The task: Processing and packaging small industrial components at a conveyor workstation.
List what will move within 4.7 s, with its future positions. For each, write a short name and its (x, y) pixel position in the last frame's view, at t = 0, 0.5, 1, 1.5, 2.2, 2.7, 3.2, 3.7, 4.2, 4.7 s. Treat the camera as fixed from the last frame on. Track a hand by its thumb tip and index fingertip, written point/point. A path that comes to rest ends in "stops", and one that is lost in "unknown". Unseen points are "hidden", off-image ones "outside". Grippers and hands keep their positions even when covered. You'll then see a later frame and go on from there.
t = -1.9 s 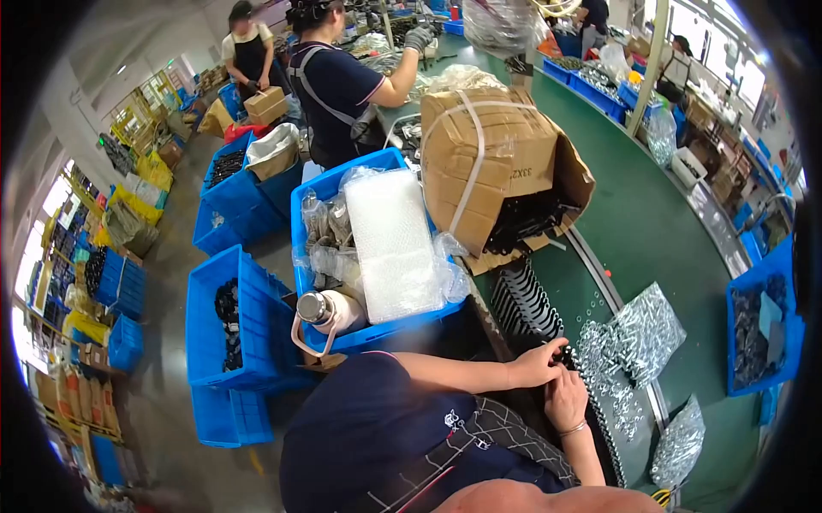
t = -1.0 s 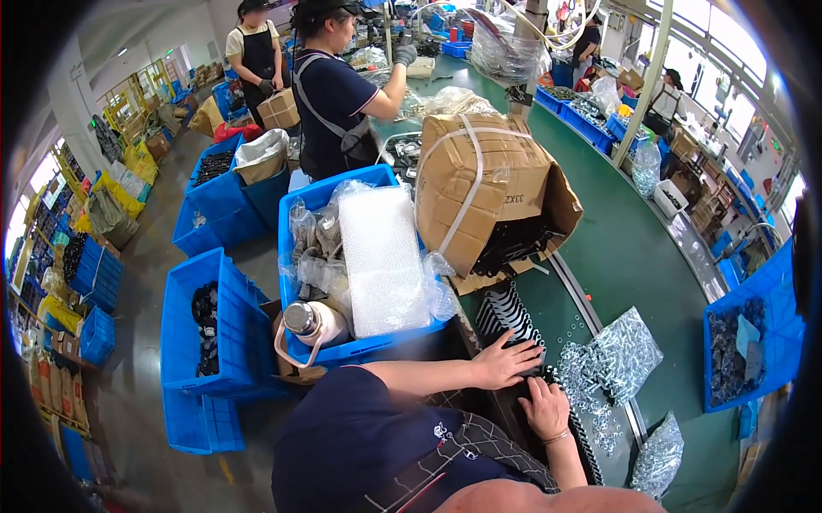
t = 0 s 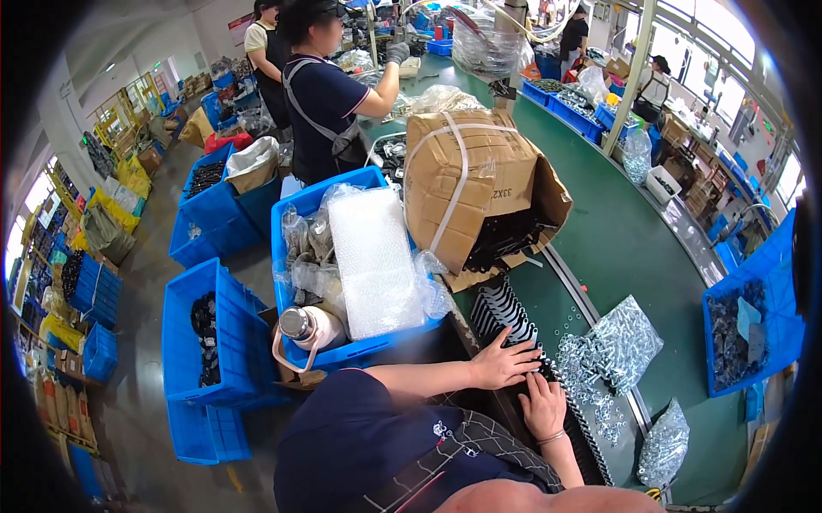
row of nested black metal brackets: (536, 372) (553, 379) (573, 394) (570, 394) (568, 392) (568, 386) (556, 393) (537, 385) stops
left hand: (522, 379)/(538, 362) (513, 370)/(531, 357) (508, 360)/(521, 334) (510, 371)/(522, 338) (511, 350)/(516, 311) (512, 360)/(525, 326) unknown

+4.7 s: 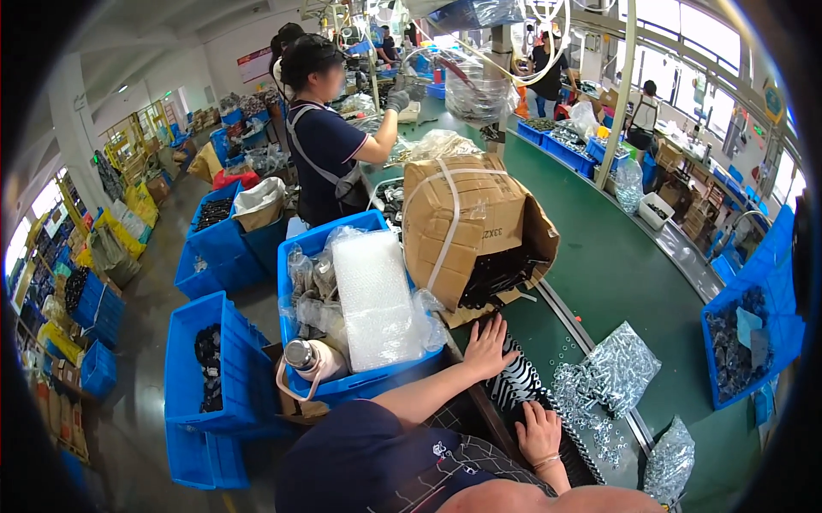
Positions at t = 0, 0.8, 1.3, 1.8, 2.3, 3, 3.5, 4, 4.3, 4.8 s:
row of nested black metal brackets: (530, 410) (534, 415) (539, 409) (537, 403) (550, 417) stops
left hand: (516, 353)/(501, 320) (521, 357)/(511, 324) (518, 384)/(527, 355) (515, 400)/(530, 379) (508, 417)/(527, 400) (508, 425)/(530, 411) (506, 421)/(523, 414) unknown
right hand: (518, 425)/(527, 404) (521, 424)/(528, 404) (518, 427)/(527, 406) (514, 431)/(524, 411) (517, 423)/(530, 403) (524, 439)/(532, 422) (577, 429)/(579, 418) (581, 393)/(586, 394) (584, 388)/(589, 388) (587, 433)/(585, 429)

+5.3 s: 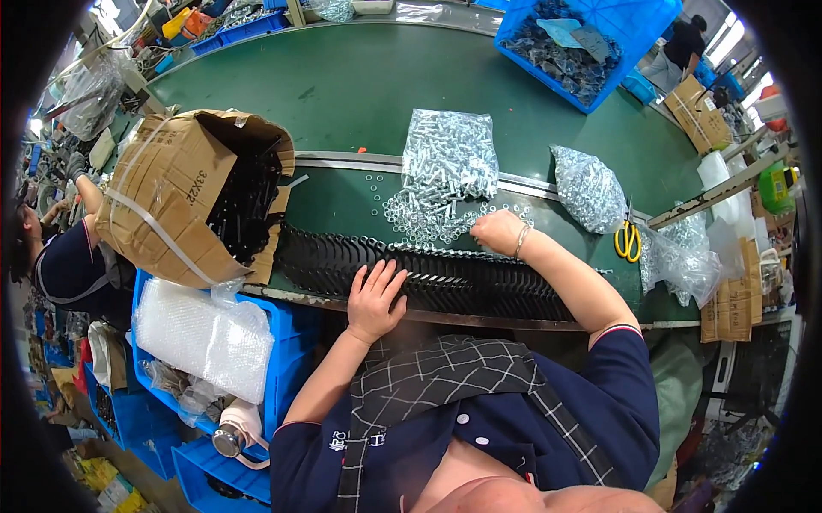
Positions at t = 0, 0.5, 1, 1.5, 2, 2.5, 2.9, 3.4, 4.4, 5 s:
right hand: (482, 238)/(480, 237) (406, 234)/(408, 230) (389, 247)/(394, 242) (383, 243)/(390, 234) (388, 245)/(392, 240) (384, 246)/(387, 234) (377, 241)/(381, 230) (391, 245)/(399, 238) (478, 206)/(477, 199) (484, 232)/(483, 232)

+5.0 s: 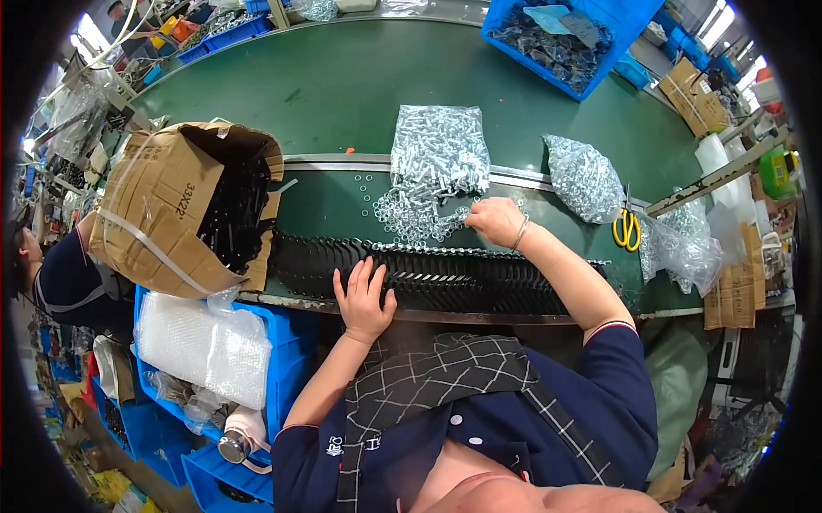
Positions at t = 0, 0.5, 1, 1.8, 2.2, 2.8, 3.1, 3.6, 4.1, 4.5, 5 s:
right hand: (476, 225)/(475, 225) (473, 222)/(475, 218) (366, 240)/(369, 235) (368, 237)/(370, 235) (365, 241)/(374, 231) (365, 242)/(374, 229) (370, 242)/(377, 229) (364, 239)/(373, 232) (368, 241)/(374, 234) stops

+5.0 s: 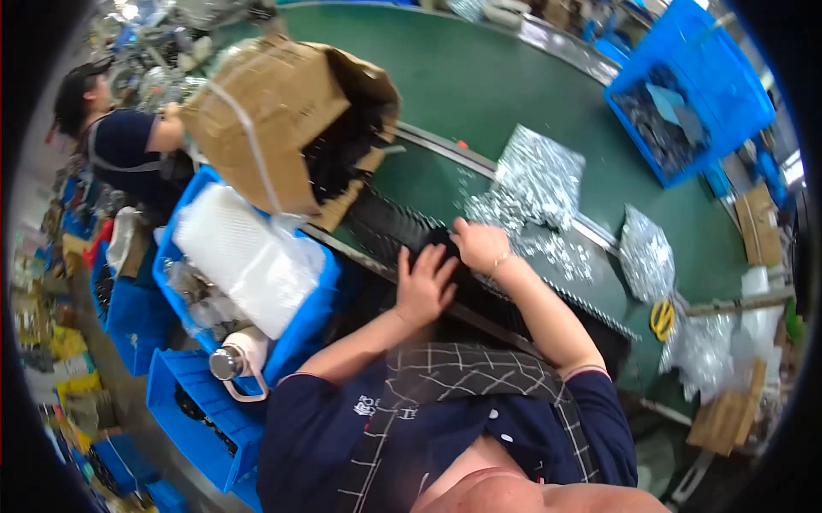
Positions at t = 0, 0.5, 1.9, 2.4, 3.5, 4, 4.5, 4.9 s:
row of nested black metal brackets: (483, 280) (483, 280) (483, 280) (483, 280) (513, 313) (509, 309) (501, 307) (497, 299)
left hand: (453, 286)/(453, 259) (459, 299)/(460, 268) (462, 301)/(463, 269) (445, 279)/(450, 252) (438, 281)/(444, 258) (439, 279)/(444, 256) (441, 281)/(444, 261) (450, 283)/(450, 264)
right hand: (456, 243)/(462, 233) (451, 249)/(464, 243) (456, 250)/(462, 248) (455, 250)/(464, 241) (545, 367)/(555, 327) (549, 372)/(557, 332) (517, 356)/(523, 311) (464, 343)/(461, 291)

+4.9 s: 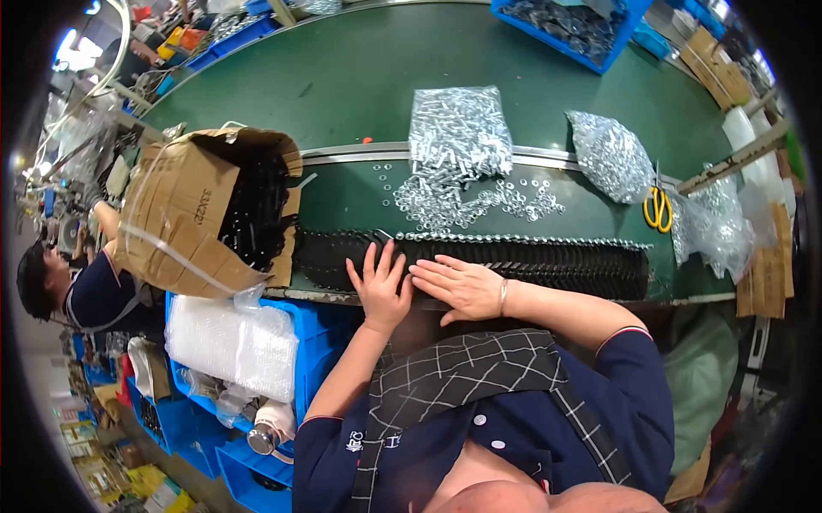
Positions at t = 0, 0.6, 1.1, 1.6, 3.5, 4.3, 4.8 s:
left hand: (409, 275)/(401, 257) (395, 269)/(385, 247) (408, 283)/(392, 249) (414, 287)/(397, 252) unknown
right hand: (451, 327)/(419, 281) (430, 313)/(402, 270) (430, 308)/(404, 267) (480, 201)/(478, 199) (494, 214)/(495, 209) (504, 215)/(504, 211) (502, 213)/(503, 208)

